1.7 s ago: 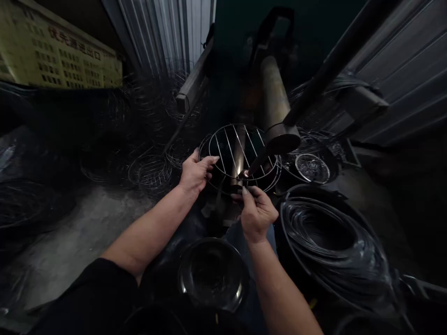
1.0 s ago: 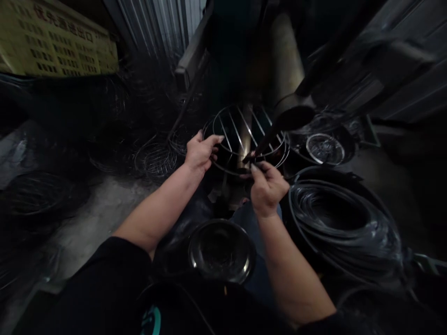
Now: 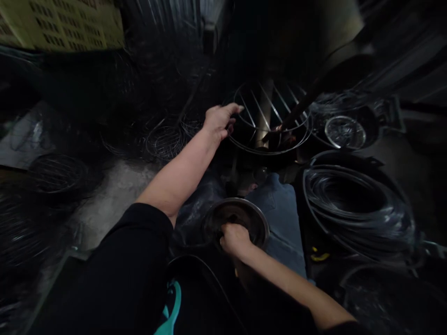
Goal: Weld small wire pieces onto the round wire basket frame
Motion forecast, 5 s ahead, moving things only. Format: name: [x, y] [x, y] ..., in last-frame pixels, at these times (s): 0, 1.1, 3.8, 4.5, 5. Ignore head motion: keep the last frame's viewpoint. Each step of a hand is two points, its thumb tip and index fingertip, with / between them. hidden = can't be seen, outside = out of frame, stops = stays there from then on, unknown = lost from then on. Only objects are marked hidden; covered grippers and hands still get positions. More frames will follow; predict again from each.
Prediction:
small wire piece: hidden hidden [233, 226] [256, 210] [261, 196]
left hand: [241, 105]/[230, 105] [248, 115]/[232, 115] unknown
right hand: [225, 236]/[221, 235] [271, 146]/[269, 145] [232, 228]/[230, 226] [257, 213]/[258, 208] [261, 197]/[266, 196]

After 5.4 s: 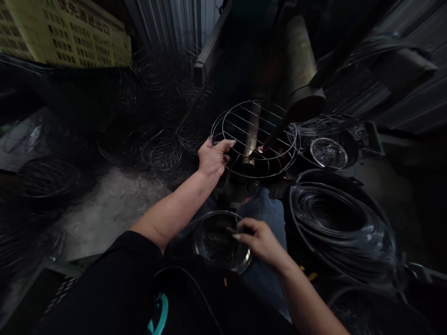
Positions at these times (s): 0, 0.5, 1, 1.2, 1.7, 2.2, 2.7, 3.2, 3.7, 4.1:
round wire basket frame: [256, 139] [252, 143] [257, 131] [252, 140] [255, 137] [256, 134] [255, 136] [255, 136] [256, 139] [244, 136]
small wire piece: [232, 232] [254, 173] [258, 160] [253, 169] [254, 163] [255, 160] [256, 158] [259, 160] hidden hidden
left hand: [236, 141]/[222, 142] [237, 141]/[225, 142] [239, 141]/[225, 142] [237, 145]/[223, 144] [239, 141]/[224, 141] [238, 138]/[225, 139] [238, 135]/[224, 138] [239, 135]/[227, 138] [234, 131]/[220, 130] [232, 141]/[216, 139]
right hand: [236, 237]/[236, 235] [257, 173]/[258, 170] [257, 165]/[256, 163] stops

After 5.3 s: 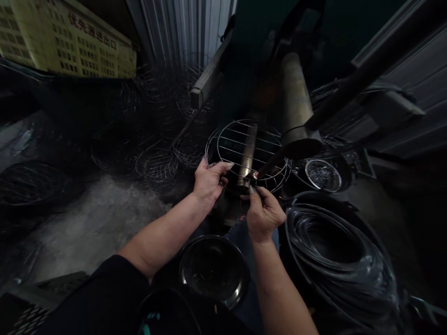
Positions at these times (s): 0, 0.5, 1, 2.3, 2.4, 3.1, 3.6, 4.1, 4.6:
round wire basket frame: [248, 158] [247, 161] [244, 163] [225, 172] [225, 173] [224, 172] [225, 171] [227, 171] [235, 170]
small wire piece: hidden hidden hidden [216, 268] [217, 267] [213, 277] [236, 266] [260, 254] [250, 194]
left hand: [234, 164]/[219, 159] [234, 163]/[217, 160] [236, 168]/[233, 141] [223, 180]/[217, 167] [222, 183]/[216, 170] [222, 180]/[218, 168] [222, 179]/[217, 164] [225, 180]/[222, 158] [229, 180]/[228, 158]

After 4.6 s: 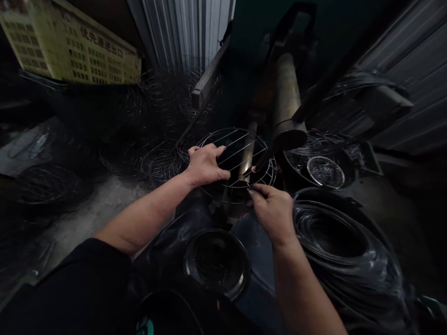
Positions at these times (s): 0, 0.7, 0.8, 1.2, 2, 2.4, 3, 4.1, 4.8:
round wire basket frame: [233, 165] [237, 158] [237, 157] [239, 156] [240, 158] [238, 159] [230, 160] [234, 160] [234, 155]
small wire piece: [248, 186] [250, 182] [250, 181] [251, 176] hidden hidden hidden hidden hidden
small wire piece: hidden hidden hidden hidden hidden hidden [216, 264] [247, 186] [247, 177]
left hand: [229, 174]/[227, 154] [229, 167]/[233, 145] [230, 166]/[233, 142] [232, 162]/[234, 141] [240, 157]/[234, 149] [224, 158]/[228, 148] [219, 160]/[222, 147] [221, 161]/[224, 144] [224, 157]/[227, 141]
right hand: [248, 189]/[245, 186] [250, 186]/[252, 185] [251, 183]/[252, 183] [252, 178]/[253, 178] [249, 201]/[249, 196] [208, 270]/[204, 269] [220, 265]/[212, 265] [248, 188]/[249, 182] [247, 178]/[249, 176]

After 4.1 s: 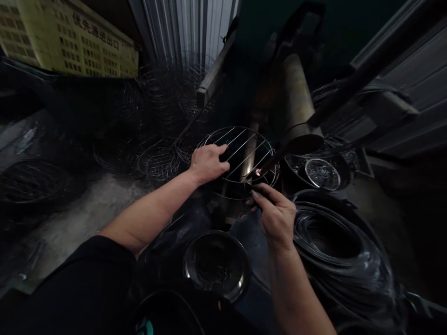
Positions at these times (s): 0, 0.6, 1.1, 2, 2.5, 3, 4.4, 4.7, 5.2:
round wire basket frame: [237, 162] [238, 157] [243, 158] [244, 159] [234, 168] hidden [242, 160] [244, 159] [246, 157]
small wire piece: [252, 189] [252, 180] [254, 183] [257, 179] hidden hidden hidden hidden hidden
small wire piece: hidden hidden hidden hidden hidden [208, 267] [255, 187] [257, 185] [257, 180]
left hand: [224, 162]/[227, 145] [227, 159]/[231, 142] [230, 159]/[236, 142] [232, 157]/[237, 143] [232, 172]/[223, 170] unknown
right hand: [253, 191]/[254, 185] [252, 181]/[253, 179] [256, 187]/[255, 186] [258, 182]/[258, 181] [238, 230]/[234, 226] [211, 271]/[204, 269] [255, 188]/[255, 186] [257, 188]/[256, 187] [258, 181]/[256, 180]

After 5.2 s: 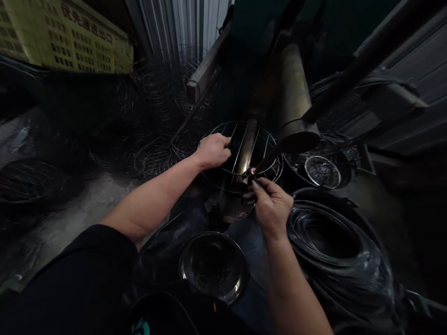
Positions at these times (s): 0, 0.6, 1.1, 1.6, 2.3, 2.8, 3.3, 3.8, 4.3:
round wire basket frame: [242, 155] [241, 158] [227, 166] [226, 167] [231, 156] [234, 156] [235, 153] [238, 153] [239, 156]
small wire piece: hidden hidden hidden [210, 273] [248, 182] [246, 185] [251, 180] [253, 178] [251, 182]
left hand: [226, 151]/[235, 152] [226, 155]/[229, 154] [229, 174]/[227, 171] [221, 164]/[226, 157] [226, 161]/[230, 158] [226, 161]/[232, 158] [229, 159]/[234, 158] [230, 155]/[236, 154] [232, 154]/[238, 153]
right hand: [253, 181]/[252, 180] [260, 189]/[258, 185] [206, 274]/[202, 276] [222, 276]/[206, 266] [249, 184]/[246, 179] [246, 187]/[247, 183] [252, 182]/[254, 181] [254, 178]/[254, 178] [253, 183]/[253, 181]

